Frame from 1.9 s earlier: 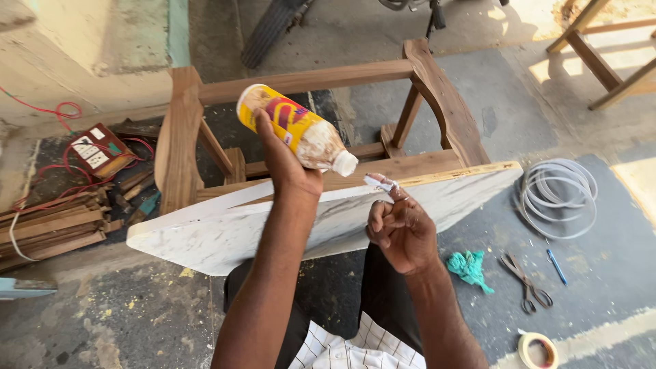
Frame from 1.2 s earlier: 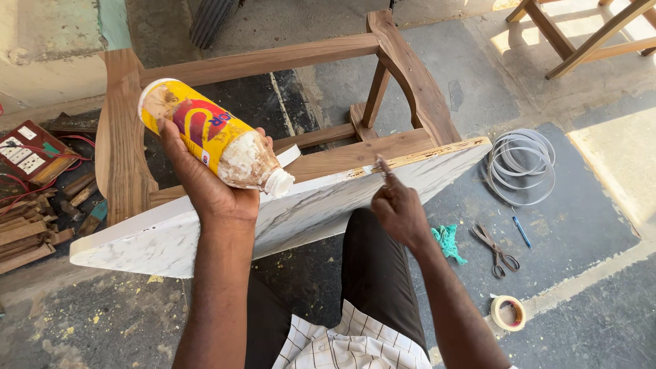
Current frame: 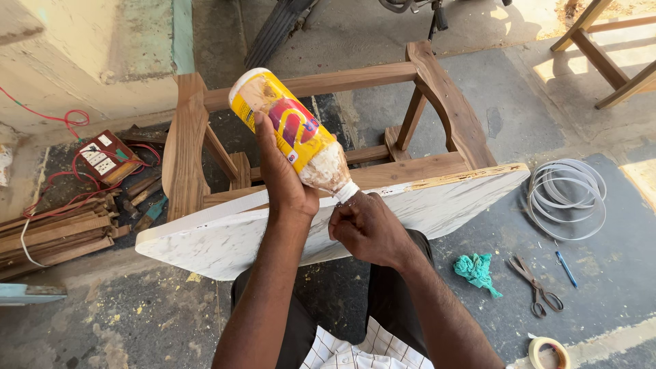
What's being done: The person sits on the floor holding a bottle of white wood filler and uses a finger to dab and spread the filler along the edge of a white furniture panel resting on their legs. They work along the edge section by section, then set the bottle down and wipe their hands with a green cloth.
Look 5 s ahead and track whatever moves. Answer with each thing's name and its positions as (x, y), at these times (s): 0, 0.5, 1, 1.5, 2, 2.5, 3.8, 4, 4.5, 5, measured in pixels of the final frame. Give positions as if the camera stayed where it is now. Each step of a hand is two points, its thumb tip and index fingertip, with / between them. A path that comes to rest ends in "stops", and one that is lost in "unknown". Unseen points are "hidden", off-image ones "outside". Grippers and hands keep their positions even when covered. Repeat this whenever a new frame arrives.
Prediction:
white glue bottle with yellow label: (291, 132) (294, 131) (269, 138) (253, 139) (246, 141) (231, 147) (101, 180) (112, 184) outside outside
left hand: (257, 124)/(285, 113) (248, 120)/(274, 106) (223, 125)/(257, 112) (206, 124)/(227, 115) (199, 130)/(238, 120) (181, 135)/(226, 123) (22, 185)/(93, 152) (35, 187)/(104, 157) outside outside
right hand: (345, 228)/(335, 225) (387, 239)/(364, 191) (408, 216)/(395, 176) (372, 225)/(379, 184) (347, 222)/(352, 187) (334, 229)/(341, 185) (334, 219)/(355, 182) (279, 244)/(289, 198) (224, 254)/(234, 208) (214, 243)/(217, 206)

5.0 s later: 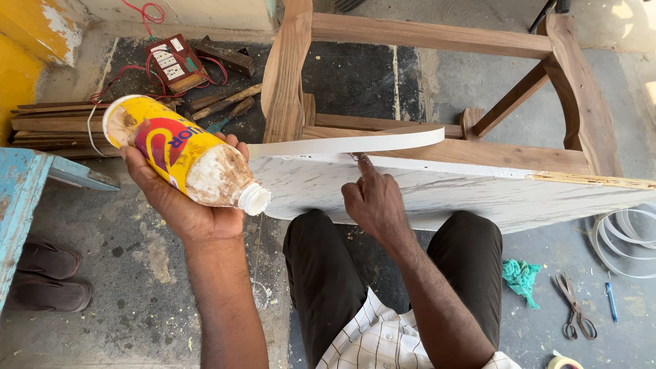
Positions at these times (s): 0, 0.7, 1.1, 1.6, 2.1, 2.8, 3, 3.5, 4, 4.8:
white glue bottle with yellow label: (181, 153) (170, 162) (165, 168) (148, 181) (135, 188) (165, 175) (162, 175) (168, 174) (186, 170) (254, 139)
left hand: (119, 161)/(172, 124) (105, 163)/(165, 137) (100, 171)/(154, 140) (88, 188)/(134, 156) (78, 197)/(119, 164) (108, 178)/(152, 149) (108, 179)/(150, 150) (114, 178)/(154, 150) (137, 172)/(172, 145) (209, 129)/(249, 109)
right hand: (359, 189)/(363, 152) (322, 188)/(340, 142) (305, 183)/(333, 142) (292, 192)/(319, 151) (273, 180)/(291, 144) (314, 199)/(321, 158) (319, 203)/(345, 164) (337, 191)/(358, 152) (331, 205)/(337, 165) (401, 240)/(392, 203)

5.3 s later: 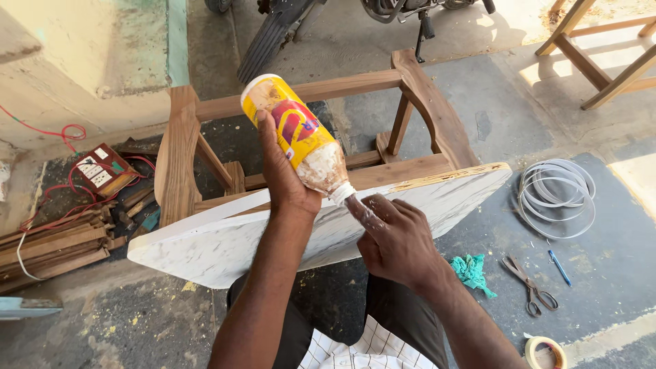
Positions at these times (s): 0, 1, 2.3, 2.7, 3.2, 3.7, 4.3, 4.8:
white glue bottle with yellow label: (296, 135) (366, 127) (323, 124) (319, 128) (320, 127) (325, 133) (318, 131) (310, 138)
left hand: (256, 116)/(289, 107) (338, 107)/(355, 104) (291, 104)/(319, 106) (287, 109)/(315, 108) (288, 109)/(316, 107) (293, 112)/(319, 110) (284, 111)/(315, 110) (277, 120)/(307, 116)
right hand: (371, 237)/(348, 198) (430, 220)/(419, 187) (429, 211)/(419, 170) (426, 214)/(423, 170) (424, 206)/(439, 163) (431, 226)/(440, 171) (428, 213)/(431, 167) (411, 212)/(413, 172)

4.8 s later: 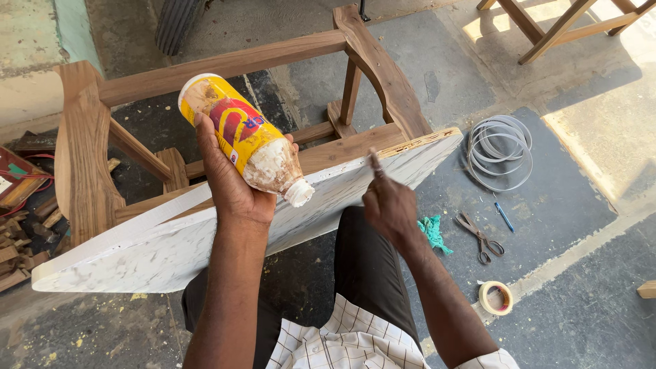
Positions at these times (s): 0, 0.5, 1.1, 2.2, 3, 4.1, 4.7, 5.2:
white glue bottle with yellow label: (243, 136) (246, 127) (289, 107) (258, 112) (233, 123) (259, 124) (298, 94) (274, 93)
left hand: (195, 122)/(237, 108) (202, 113)/(236, 99) (264, 100)/(275, 88) (212, 102)/(244, 91) (181, 113)/(217, 97) (213, 107)/(245, 96) (269, 78)/(282, 74) (247, 84)/(263, 75)
right hand: (365, 199)/(364, 157) (357, 237)/(337, 194) (327, 208)/(315, 209) (356, 204)/(347, 163) (338, 213)/(329, 210) (394, 195)/(392, 167) (409, 205)/(386, 165) (356, 189)/(336, 145)

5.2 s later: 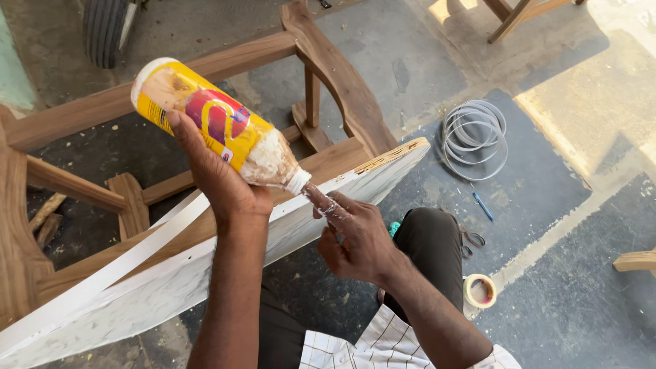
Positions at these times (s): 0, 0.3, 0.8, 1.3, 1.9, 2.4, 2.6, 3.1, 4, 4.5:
white glue bottle with yellow label: (217, 123) (271, 101) (278, 106) (254, 133) (236, 140) (231, 143) (233, 144) (237, 143) (302, 108) (297, 113)
left hand: (171, 122)/(202, 98) (241, 103)/(254, 82) (243, 105)/(251, 86) (211, 143)/(233, 110) (190, 144)/(209, 119) (187, 145)/(205, 119) (188, 147)/(208, 122) (191, 146)/(209, 118) (274, 112)/(287, 86) (258, 106)/(272, 90)
right hand: (336, 233)/(305, 186) (364, 214)/(345, 197) (399, 191)/(361, 167) (391, 154)/(368, 154) (350, 213)/(336, 172) (356, 209)/(347, 172) (384, 182)/(382, 147) (334, 234)/(315, 201) (345, 208)/(330, 208) (412, 190)/(389, 152)

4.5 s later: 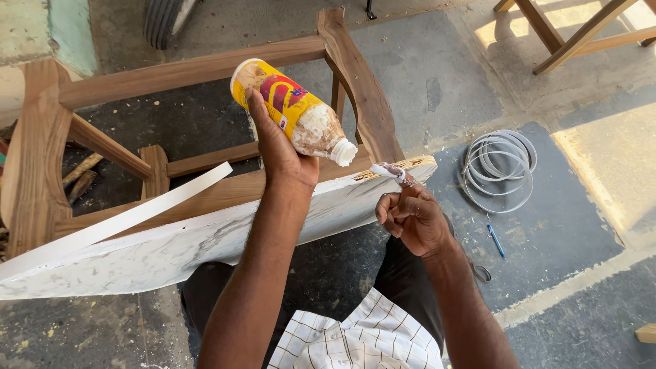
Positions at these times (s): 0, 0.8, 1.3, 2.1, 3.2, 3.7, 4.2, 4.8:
white glue bottle with yellow label: (290, 111) (271, 118) (268, 117) (256, 118) (249, 128) (256, 122) (274, 108) (261, 115)
left hand: (247, 97)/(272, 86) (227, 109)/(253, 97) (226, 108)/(254, 94) (213, 105)/(248, 95) (201, 117)/(243, 100) (208, 113)/(240, 96) (230, 96)/(258, 83) (214, 100)/(249, 88)
right hand: (395, 207)/(380, 165) (376, 218)/(365, 218) (373, 214)/(366, 168) (364, 209)/(366, 168) (388, 168)/(364, 172) (417, 170)/(403, 135) (380, 212)/(374, 169) (336, 210)/(336, 182)

